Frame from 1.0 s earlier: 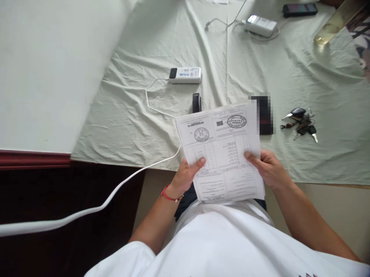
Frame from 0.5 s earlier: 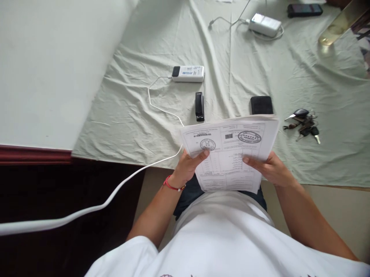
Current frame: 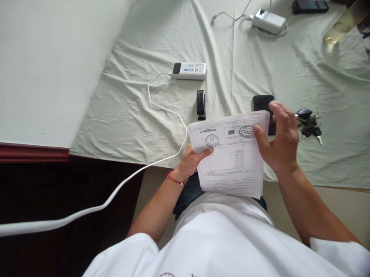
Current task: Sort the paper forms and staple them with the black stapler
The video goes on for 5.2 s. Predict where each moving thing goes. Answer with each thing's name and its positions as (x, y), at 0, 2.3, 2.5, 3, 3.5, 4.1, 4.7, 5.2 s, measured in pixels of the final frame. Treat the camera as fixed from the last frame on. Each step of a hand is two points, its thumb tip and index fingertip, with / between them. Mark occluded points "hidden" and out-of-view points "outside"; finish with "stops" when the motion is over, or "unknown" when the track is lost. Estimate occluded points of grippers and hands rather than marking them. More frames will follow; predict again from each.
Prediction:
stack of paper forms: (230, 155) (230, 160) (230, 160) (229, 159) (229, 158) (231, 158) (233, 159) (228, 163)
left hand: (214, 148)/(214, 140) (195, 126)/(207, 130) (197, 126)/(208, 130) (198, 129)/(205, 134) (198, 129)/(205, 137) (202, 128)/(209, 141) (206, 129)/(213, 131) (204, 136)/(212, 142)
right hand: (253, 127)/(261, 105) (216, 122)/(214, 129) (216, 122)/(213, 128) (216, 122)/(212, 128) (214, 122)/(205, 122) (213, 118)/(208, 122) (212, 121)/(213, 128) (221, 125)/(224, 128)

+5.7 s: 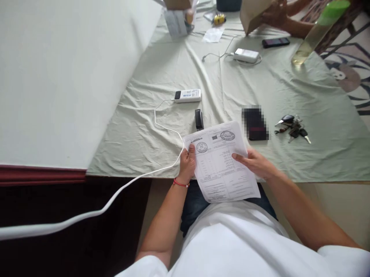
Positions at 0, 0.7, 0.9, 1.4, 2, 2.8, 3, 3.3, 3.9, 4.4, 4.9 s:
stack of paper forms: (221, 163) (224, 157) (222, 156) (222, 156) (222, 156) (222, 155) (222, 156) (222, 155) (223, 159) (228, 163) (225, 161)
left hand: (193, 143)/(199, 142) (206, 152)/(206, 150) (205, 152)/(203, 148) (199, 148)/(202, 147) (200, 149)/(202, 147) (198, 148)/(200, 146) (199, 148)/(201, 146) (199, 148)/(200, 145) (202, 148)/(202, 147) (199, 136)/(198, 140) (194, 137)/(193, 140)
right hand: (232, 155)/(226, 157) (247, 146)/(235, 141) (245, 147)/(234, 146) (246, 147)/(237, 152) (248, 147)/(242, 144) (245, 148)/(239, 149) (248, 146)/(242, 153) (244, 148)/(244, 157) (243, 145)/(240, 152) (244, 146)/(244, 154) (240, 146)/(241, 153)

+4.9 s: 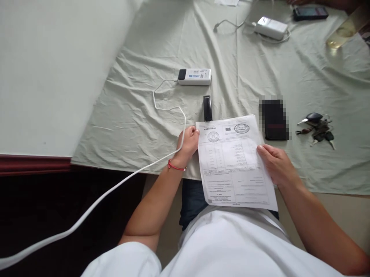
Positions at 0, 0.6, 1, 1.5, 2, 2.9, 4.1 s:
stack of paper forms: (235, 163) (233, 160) (232, 157) (233, 158) (234, 154) (236, 152) (234, 155)
left hand: (200, 130)/(199, 135) (199, 124)/(202, 123) (200, 124)/(202, 126) (202, 125)/(201, 129) (202, 126)/(199, 127) (199, 127)/(199, 128) (201, 128)/(202, 129)
right hand: (256, 147)/(254, 155) (257, 147)/(265, 160) (259, 148)/(266, 162) (259, 148)/(263, 160) unknown

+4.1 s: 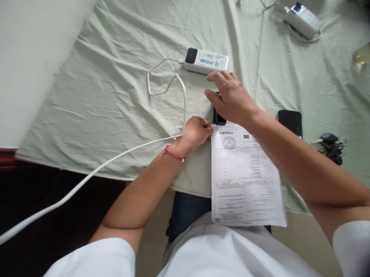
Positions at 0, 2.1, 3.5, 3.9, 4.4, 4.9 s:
stack of paper forms: (246, 173) (245, 172) (226, 152) (225, 145) (229, 142) (244, 141)
left hand: (208, 132)/(211, 136) (215, 138)/(213, 141) (199, 110)/(193, 115) (205, 113)/(203, 121) (198, 109)/(200, 112) (201, 111)/(200, 110)
right hand: (205, 89)/(204, 83) (208, 101)/(202, 102) (254, 130)/(246, 126) (261, 124)/(255, 123) (259, 124)/(258, 123) (288, 118)/(285, 115)

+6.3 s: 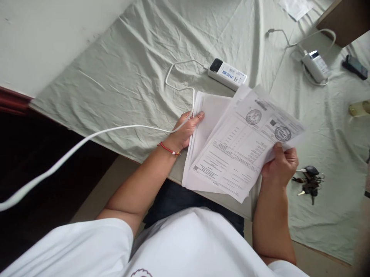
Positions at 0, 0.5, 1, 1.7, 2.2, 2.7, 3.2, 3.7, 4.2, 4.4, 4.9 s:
stack of paper forms: (238, 145) (224, 151) (228, 157) (236, 149) (221, 145) (222, 146) (229, 152) (228, 151) stops
left hand: (207, 111)/(207, 114) (212, 116)/(210, 113) (211, 116)/(208, 112) (206, 109)/(208, 111) (207, 109)/(208, 113) (207, 109)/(210, 111) (208, 110)/(209, 114) (208, 110)/(211, 121) (210, 114)/(212, 122) (208, 113)/(208, 122) (208, 110)/(214, 121)

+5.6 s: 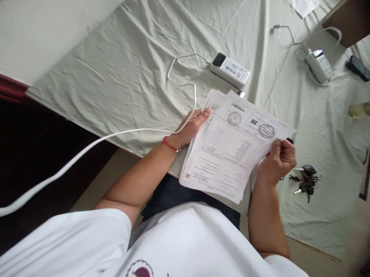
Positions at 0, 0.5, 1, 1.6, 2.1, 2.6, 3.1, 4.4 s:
stack of paper forms: (230, 146) (226, 149) (225, 149) (226, 144) (225, 146) (226, 147) (225, 142) (305, 150)
left hand: (212, 108)/(218, 118) (215, 111)/(219, 121) (221, 121)/(221, 124) (217, 115)/(219, 116) (219, 122)/(222, 120) (219, 122)/(220, 120) (215, 115)/(218, 113) (232, 156)/(228, 139)
right hand: (277, 140)/(276, 141) (273, 140)/(272, 140) (270, 140)/(268, 140) (268, 141)/(272, 131) (249, 147)/(247, 139) (247, 147)/(246, 137) (244, 151)/(239, 140) (282, 164)/(287, 153)

